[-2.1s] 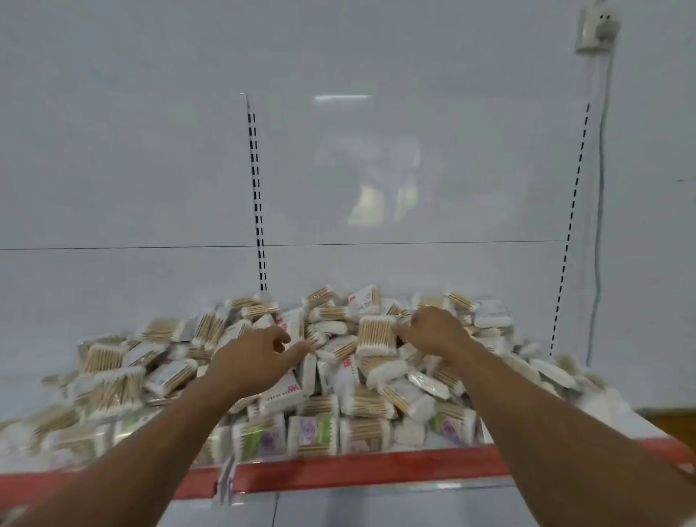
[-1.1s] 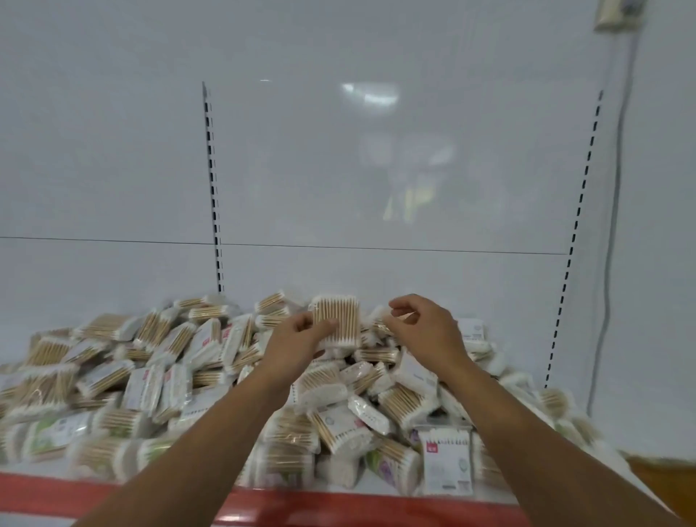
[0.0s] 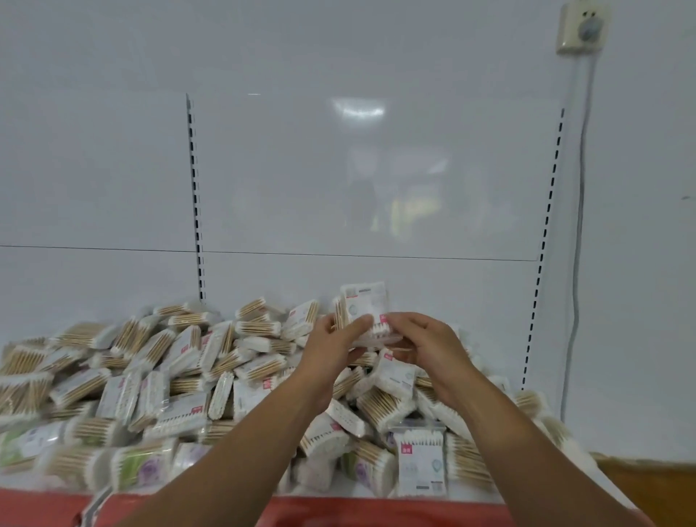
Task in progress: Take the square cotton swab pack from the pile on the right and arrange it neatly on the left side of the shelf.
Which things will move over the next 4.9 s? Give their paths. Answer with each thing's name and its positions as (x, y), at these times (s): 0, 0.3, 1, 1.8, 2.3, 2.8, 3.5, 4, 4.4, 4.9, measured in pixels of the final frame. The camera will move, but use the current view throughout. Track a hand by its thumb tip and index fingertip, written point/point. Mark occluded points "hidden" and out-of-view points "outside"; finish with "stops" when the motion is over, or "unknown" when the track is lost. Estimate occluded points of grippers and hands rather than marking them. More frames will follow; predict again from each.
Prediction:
square cotton swab pack: (340, 313) (322, 318) (240, 330) outside outside outside outside outside outside outside
square cotton swab pack: (368, 310) (350, 318) (269, 331) outside outside outside outside outside outside outside
square cotton swab pack: (394, 375) (393, 369) (314, 342) outside outside outside outside outside outside outside
left hand: (368, 311)/(362, 314) (352, 326)/(337, 321) (271, 335)/(260, 328) outside outside outside outside outside outside outside
right hand: (388, 316)/(379, 318) (384, 382)/(393, 352) (291, 366)/(314, 313) outside outside outside outside outside outside outside

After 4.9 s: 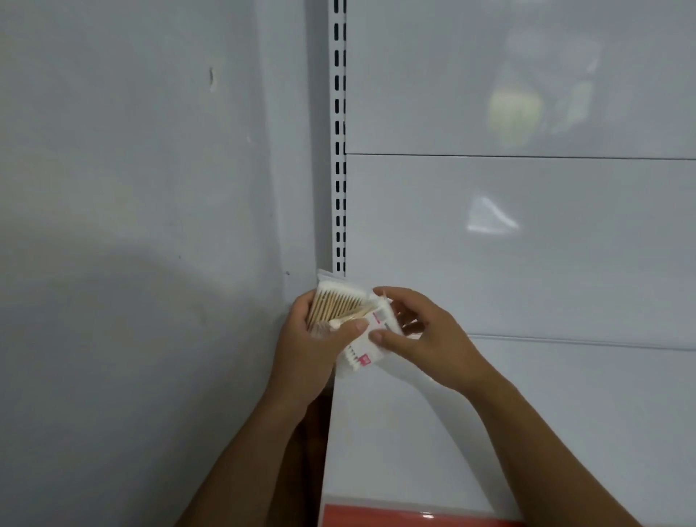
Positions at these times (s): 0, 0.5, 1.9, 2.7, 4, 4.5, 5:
square cotton swab pack: (335, 302) (304, 304) (408, 297) (373, 332) hidden hidden hidden
square cotton swab pack: (368, 331) (392, 307) (373, 329) hidden hidden hidden hidden
square cotton swab pack: (374, 315) (360, 317) hidden hidden hidden hidden hidden
left hand: (361, 321)/(338, 295) (307, 302)/(309, 294) (383, 351)/(398, 299) (373, 406)/(355, 365) outside outside outside
right hand: (372, 331)/(372, 295) (394, 319)/(401, 304) (394, 288)/(392, 282) (373, 331)/(395, 311) outside outside outside

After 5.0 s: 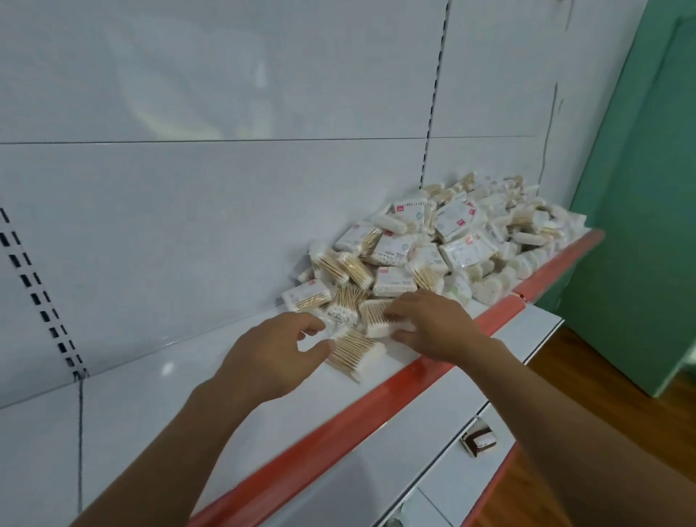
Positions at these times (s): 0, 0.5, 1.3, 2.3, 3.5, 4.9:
square cotton swab pack: (381, 316) (358, 281) (259, 309) (222, 306) (119, 379) hidden
square cotton swab pack: (355, 354) (355, 354) (331, 333) (255, 306) (183, 369) hidden
square cotton swab pack: (308, 297) (308, 297) (308, 297) (302, 299) (248, 353) hidden
left hand: (334, 337)/(325, 322) (363, 294)/(344, 264) (255, 315)/(255, 306) (259, 310)/(232, 300) (173, 384)/(148, 361) unknown
right hand: (391, 329)/(383, 308) (368, 274)/(361, 270) (332, 338)/(301, 310) (304, 304)/(295, 279) (252, 377)/(254, 335) unknown

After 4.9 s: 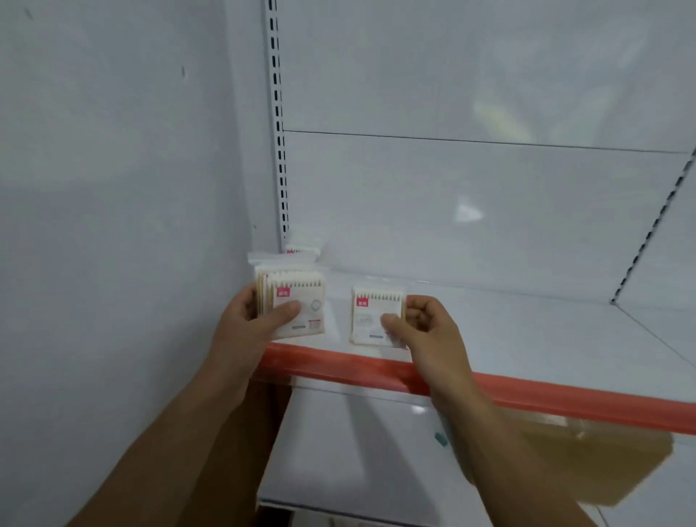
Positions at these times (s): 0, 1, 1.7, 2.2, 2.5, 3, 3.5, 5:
square cotton swab pack: (265, 291) (216, 260) (235, 271) (226, 267) (236, 269) (259, 275) (288, 287) hidden
square cotton swab pack: (297, 304) (241, 273) (259, 284) (286, 276) (291, 275) hidden hidden hidden
square cotton swab pack: (378, 316) (294, 270) (276, 255) hidden hidden hidden hidden hidden
left hand: (297, 309)/(289, 289) (237, 275)/(237, 261) (256, 280)/(251, 265) (225, 269)/(227, 260) (235, 272)/(240, 263) (259, 276)/(264, 266) (266, 323)/(265, 311) (678, 376)/(656, 353)
right hand: (384, 318)/(395, 307) (296, 269)/(307, 265) (263, 280)/(270, 282) (292, 272)/(303, 276) (293, 271)/(308, 274) (269, 264)/(279, 260) (297, 275)/(307, 276) outside

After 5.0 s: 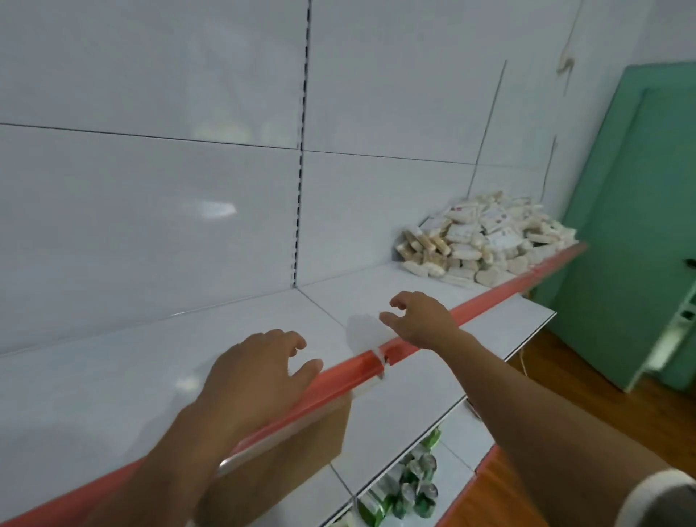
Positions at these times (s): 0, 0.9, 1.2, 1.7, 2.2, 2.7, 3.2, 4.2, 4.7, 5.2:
square cotton swab pack: hidden (490, 232) (485, 234) (494, 227) (497, 216) (481, 215) (471, 223) (468, 224) (464, 238) (423, 258)
square cotton swab pack: hidden (454, 217) (454, 217) (454, 217) (454, 217) (454, 217) (452, 217) (453, 232) (446, 246) (399, 265)
square cotton swab pack: hidden (465, 250) (465, 250) (465, 250) (465, 250) (465, 250) (465, 250) (463, 250) (459, 254) (414, 259)
left hand: (324, 353)/(312, 333) (458, 271)/(443, 266) (469, 259)/(458, 255) (490, 234)/(480, 231) (497, 222)/(484, 224) (478, 205)/(462, 204) (468, 214)/(461, 207) (473, 231)/(461, 208) (469, 246)/(455, 224) (428, 266)/(413, 245)
right hand: (379, 311)/(390, 302) (481, 253)/(483, 236) (477, 242)/(483, 234) (504, 215)/(500, 211) (504, 211)/(501, 206) (484, 223)/(474, 219) (470, 217)/(464, 209) (478, 241)/(469, 232) (474, 254)/(460, 230) (431, 262)/(430, 243)

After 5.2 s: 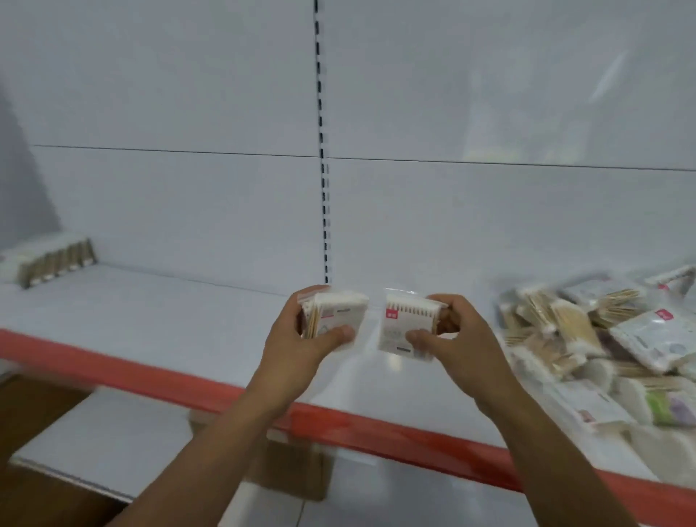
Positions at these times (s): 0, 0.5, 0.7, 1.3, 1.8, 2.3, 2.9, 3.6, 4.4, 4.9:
square cotton swab pack: (309, 315) outside outside outside outside outside outside outside outside outside
square cotton swab pack: (339, 318) outside outside outside outside outside outside outside outside outside
square cotton swab pack: (409, 325) (45, 324) outside outside outside (1, 282) hidden hidden hidden hidden
left hand: (349, 335)/(332, 294) outside outside outside outside outside outside outside outside outside
right hand: (409, 339)/(422, 307) (21, 337)/(43, 308) outside outside outside outside outside outside outside outside

